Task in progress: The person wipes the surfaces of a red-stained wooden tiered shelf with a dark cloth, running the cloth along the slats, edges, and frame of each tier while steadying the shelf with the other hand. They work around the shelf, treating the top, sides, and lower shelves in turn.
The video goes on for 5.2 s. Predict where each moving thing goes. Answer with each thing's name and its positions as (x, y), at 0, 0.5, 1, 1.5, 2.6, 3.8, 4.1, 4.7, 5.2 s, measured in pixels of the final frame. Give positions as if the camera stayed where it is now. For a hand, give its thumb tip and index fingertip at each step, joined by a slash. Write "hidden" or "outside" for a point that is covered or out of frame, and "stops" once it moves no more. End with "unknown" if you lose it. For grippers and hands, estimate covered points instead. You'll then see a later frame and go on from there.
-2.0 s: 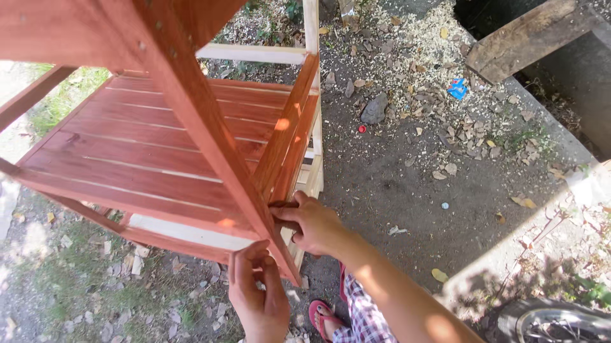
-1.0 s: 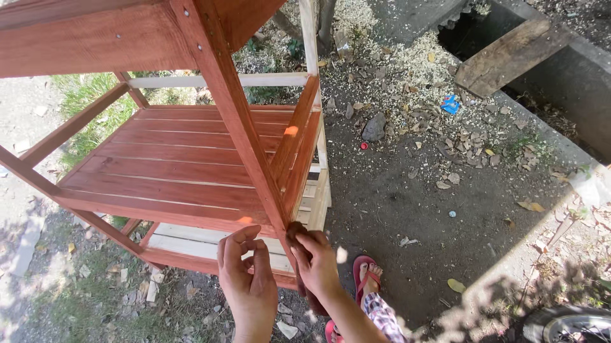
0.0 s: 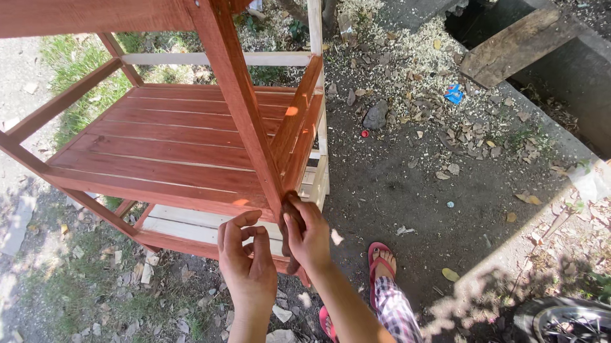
dark brown cloth: (290, 224) (288, 213) (299, 221) (305, 203) (306, 192) (306, 197) (310, 178) (305, 175) (322, 126)
left hand: (259, 231)/(257, 217) (266, 231)/(264, 218) (268, 230)/(266, 217) (271, 240)/(271, 230) (290, 246)/(289, 234) (303, 207)/(302, 195) (301, 211)/(300, 204) (302, 205)/(304, 198) (327, 160)/(311, 141)
right hand: (288, 213)/(290, 197) (286, 213)/(290, 202) (296, 216)/(299, 206) (306, 173)/(310, 164) (308, 181)/(304, 165) (305, 200)/(306, 185) (311, 178)/(309, 169) (301, 173)/(301, 163) (322, 119)/(325, 108)

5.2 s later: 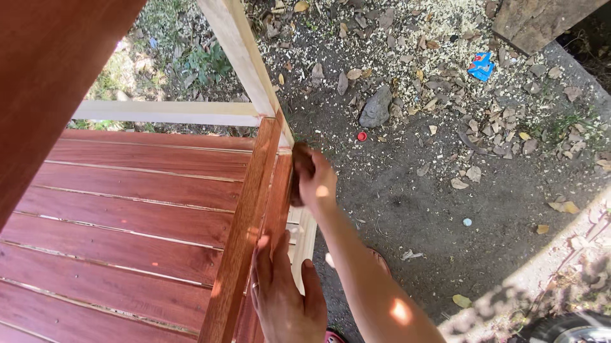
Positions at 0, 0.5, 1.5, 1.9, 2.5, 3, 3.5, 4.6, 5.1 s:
dark brown cloth: (301, 170) (302, 163) (303, 172) (291, 228) (288, 150) (302, 180) (315, 208) outside (364, 301)
left hand: (305, 265)/(280, 235) (305, 258)/(279, 224) (305, 254)/(280, 229) (295, 247)/(270, 225) (294, 250)/(271, 220) (297, 258)/(274, 231) (313, 320)/(290, 286) outside/(334, 316) (339, 333)/(333, 304)
right hand: (299, 160)/(302, 142) (302, 154)/(303, 137) (305, 172)/(304, 159) (303, 215)/(290, 221) (281, 158)/(279, 143) (277, 270)/(264, 258) (282, 169)/(286, 156) outside/(323, 320) (411, 275)/(404, 265)

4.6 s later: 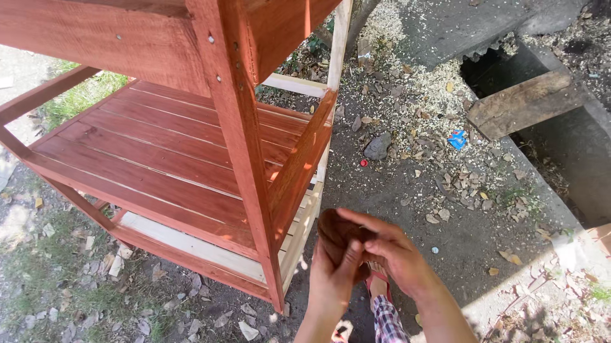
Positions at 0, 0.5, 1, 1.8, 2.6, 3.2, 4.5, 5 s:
dark brown cloth: (342, 238) (369, 218) (373, 177) (360, 112) (370, 125) (356, 164) (358, 124) (356, 138)
left hand: (351, 243)/(347, 227) (351, 232)/(346, 223) (371, 201)/(352, 188) (353, 175)/(352, 173) (343, 159)/(337, 150) (342, 167)/(337, 159) (355, 174)/(353, 164) (355, 173)/(353, 167)
right hand: (364, 242)/(346, 214) (402, 205)/(399, 197) (420, 160)/(378, 150) (337, 123)/(324, 115) (343, 137)/(328, 128) (347, 138)/(330, 134) (343, 141)/(325, 134) (331, 153)/(318, 139)

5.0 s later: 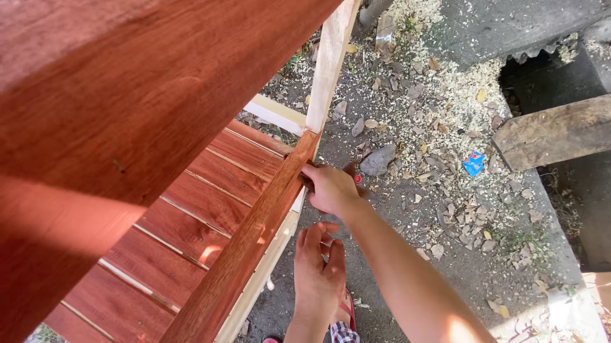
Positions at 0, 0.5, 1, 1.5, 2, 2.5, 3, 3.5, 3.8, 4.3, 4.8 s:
dark brown cloth: (348, 175) (311, 179) (312, 187) outside outside outside outside outside outside outside outside
left hand: (334, 244)/(334, 232) (326, 246)/(324, 232) (327, 266)/(322, 247) outside outside outside outside outside outside outside outside
right hand: (313, 191)/(299, 168) (321, 214)/(309, 174) (313, 213)/(313, 186) outside outside outside outside outside outside outside outside

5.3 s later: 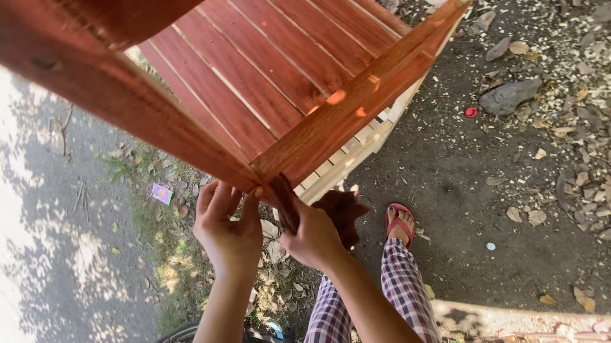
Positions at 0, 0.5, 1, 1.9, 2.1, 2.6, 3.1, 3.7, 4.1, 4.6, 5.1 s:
dark brown cloth: (325, 212) (276, 208) (306, 238) (291, 214) (294, 218) (200, 182) (162, 169) (191, 183) (187, 179) (231, 196) (255, 209)
left hand: (254, 186)/(241, 168) (251, 193)/(239, 182) (251, 192)/(238, 179) (252, 196)/(240, 184) (244, 206)/(214, 179) (122, 186)/(104, 143) (115, 167)/(84, 147) (124, 173)/(47, 158) (123, 173)/(51, 154) (106, 171)/(34, 145) (123, 167)/(45, 136)
right hand: (289, 236)/(288, 199) (271, 228)/(267, 212) (291, 219)/(282, 189) (297, 251)/(285, 221) (294, 250)/(271, 205) (203, 231)/(183, 178) (178, 232)/(153, 150) (167, 249)/(136, 124) (166, 257)/(127, 130) (230, 248)/(216, 209) (246, 239)/(243, 213)

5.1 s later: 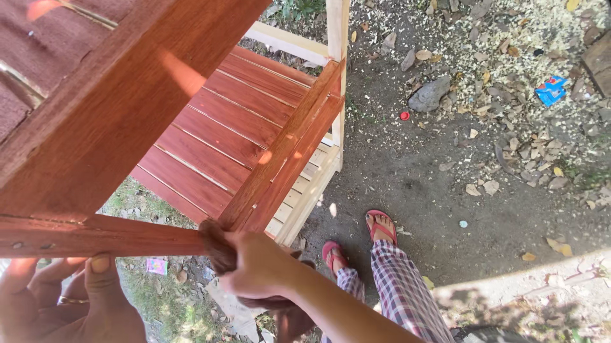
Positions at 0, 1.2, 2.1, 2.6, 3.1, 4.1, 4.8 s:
dark brown cloth: (224, 257) (340, 200) outside (412, 48) outside (372, 24) (389, 88)
left hand: (104, 260)/(38, 256) (280, 187)/(259, 147) (332, 112)/(303, 66) (336, 73)/(301, 29) (338, 61)/(302, 20) (341, 52)/(296, 2) (309, 74)/(272, 26)
right hand: (221, 285)/(215, 264) (288, 207)/(281, 188) outside outside outside outside (374, 52)/(334, 16)

